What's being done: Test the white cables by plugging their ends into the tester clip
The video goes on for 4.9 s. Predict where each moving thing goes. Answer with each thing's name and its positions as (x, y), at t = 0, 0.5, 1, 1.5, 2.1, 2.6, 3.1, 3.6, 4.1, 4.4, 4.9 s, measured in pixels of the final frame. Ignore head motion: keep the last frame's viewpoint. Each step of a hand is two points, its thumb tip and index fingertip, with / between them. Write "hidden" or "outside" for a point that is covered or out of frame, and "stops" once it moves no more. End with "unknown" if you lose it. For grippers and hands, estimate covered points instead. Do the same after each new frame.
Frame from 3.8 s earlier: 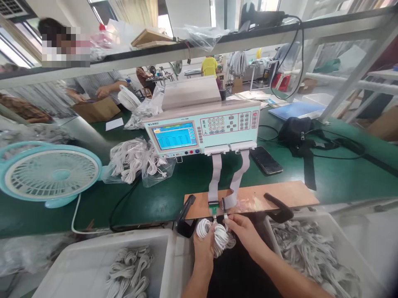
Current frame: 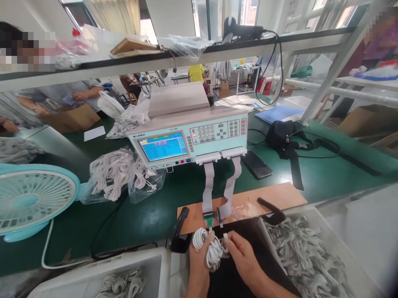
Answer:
coiled white cable: (223, 250) (223, 248) (224, 248) (224, 249) (251, 276) hidden hidden hidden hidden hidden hidden
coiled white cable: (207, 247) (209, 244) (209, 245) (210, 242) (227, 274) (261, 273) (261, 265) (242, 291) (227, 256) (224, 251) (224, 245)
left hand: (213, 231)/(210, 234) (214, 231)/(213, 229) (216, 230)/(212, 232) (212, 230)/(211, 234) (229, 250)/(232, 253) (251, 254)/(254, 246) outside/(275, 291) (237, 256)/(236, 265) (221, 237)/(221, 240) (219, 235)/(219, 237) (214, 235)/(216, 244)
right hand: (224, 236)/(227, 247) (223, 231)/(223, 241) (220, 227)/(219, 235) (219, 231)/(218, 237) (248, 249)/(254, 263) (257, 275)/(252, 256) (255, 243)/(254, 251) (245, 285)/(237, 285) (227, 236)/(225, 243) (223, 234)/(222, 239) (220, 231)/(221, 237)

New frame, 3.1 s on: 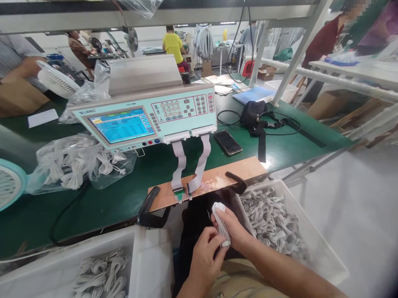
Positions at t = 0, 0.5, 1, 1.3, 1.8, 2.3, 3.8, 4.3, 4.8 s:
coiled white cable: (221, 224) (202, 246) (193, 222) (191, 219) (190, 214) (190, 218) (193, 216) (188, 218) (189, 216)
left hand: (226, 247)/(230, 241) (200, 221)/(199, 228) (188, 208)/(190, 211) (186, 207)/(188, 209) (182, 207)/(185, 215) (182, 205)/(187, 212) (124, 296)/(121, 291) unknown
right hand: (217, 208)/(217, 216) (205, 241)/(198, 242) (192, 207)/(192, 212) (190, 205)/(190, 210) (185, 202)/(188, 208) (185, 203)/(186, 208) (186, 205)/(190, 202) (183, 204)/(186, 209) (187, 203)/(191, 208)

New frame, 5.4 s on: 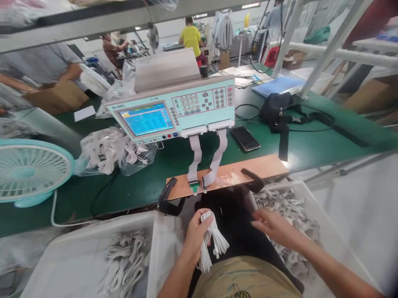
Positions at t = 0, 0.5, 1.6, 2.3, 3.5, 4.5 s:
coiled white cable: (216, 234) (227, 222) (209, 215) stops
coiled white cable: (205, 251) (190, 257) (202, 233) (195, 231) (192, 227) (195, 231)
left hand: (213, 216)/(211, 213) (229, 244)/(225, 239) (204, 206)/(205, 204) (201, 202)/(201, 207) (196, 198)/(199, 207) (197, 193)/(198, 203)
right hand: (254, 223)/(255, 222) (227, 217)/(224, 222) (205, 198)/(208, 205) (203, 196)/(207, 205) (202, 194)/(206, 203) (202, 196)/(203, 201)

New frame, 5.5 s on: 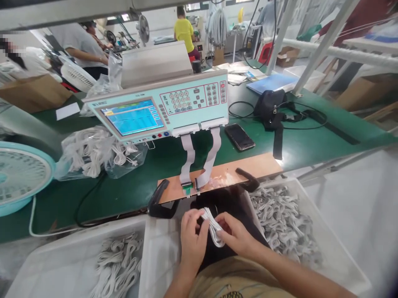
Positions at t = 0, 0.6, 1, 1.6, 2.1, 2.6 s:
coiled white cable: (213, 228) (224, 266) (226, 282) (204, 222) (201, 212) (196, 213)
left hand: (207, 221)/(206, 214) (221, 268)/(211, 262) (220, 278)/(227, 285) (198, 209)/(200, 210) (196, 205)/(198, 206) (189, 202)/(195, 206)
right hand: (217, 233)/(216, 227) (227, 269)/(222, 269) (225, 266)/(222, 270) (203, 205)/(205, 212) (200, 198)/(200, 207) (195, 196)/(199, 206)

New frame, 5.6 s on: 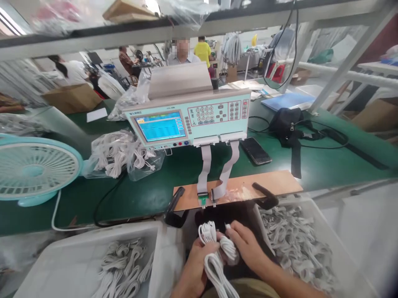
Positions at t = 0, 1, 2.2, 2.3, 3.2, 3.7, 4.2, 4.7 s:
coiled white cable: hidden (245, 288) (226, 245) (222, 245) (215, 241) (210, 240) (206, 238) (205, 237)
coiled white cable: hidden (236, 248) (207, 260) (205, 256) (201, 253) (199, 251) (200, 253) (197, 255)
right hand: (232, 225)/(237, 236) (246, 249)/(243, 252) (218, 214)/(217, 220) (217, 213)/(216, 219) (214, 210)/(214, 216) (214, 210)/(214, 216) (213, 210)/(213, 216) (212, 212)/(212, 217)

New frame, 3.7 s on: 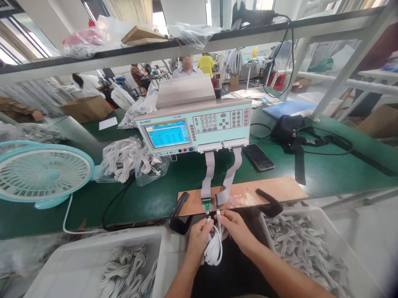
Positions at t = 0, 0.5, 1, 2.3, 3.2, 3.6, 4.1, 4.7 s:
coiled white cable: (203, 257) (203, 260) (201, 261) (223, 270) (227, 258) (227, 256) (227, 252) (218, 234)
left hand: (213, 220)/(212, 233) (210, 216)/(210, 232) (211, 216)/(210, 230) (215, 229)/(219, 234) unknown
right hand: (218, 215)/(217, 222) (217, 215)/(217, 222) (216, 217)/(215, 222) (290, 242)/(291, 243) (229, 266)/(228, 267) unknown

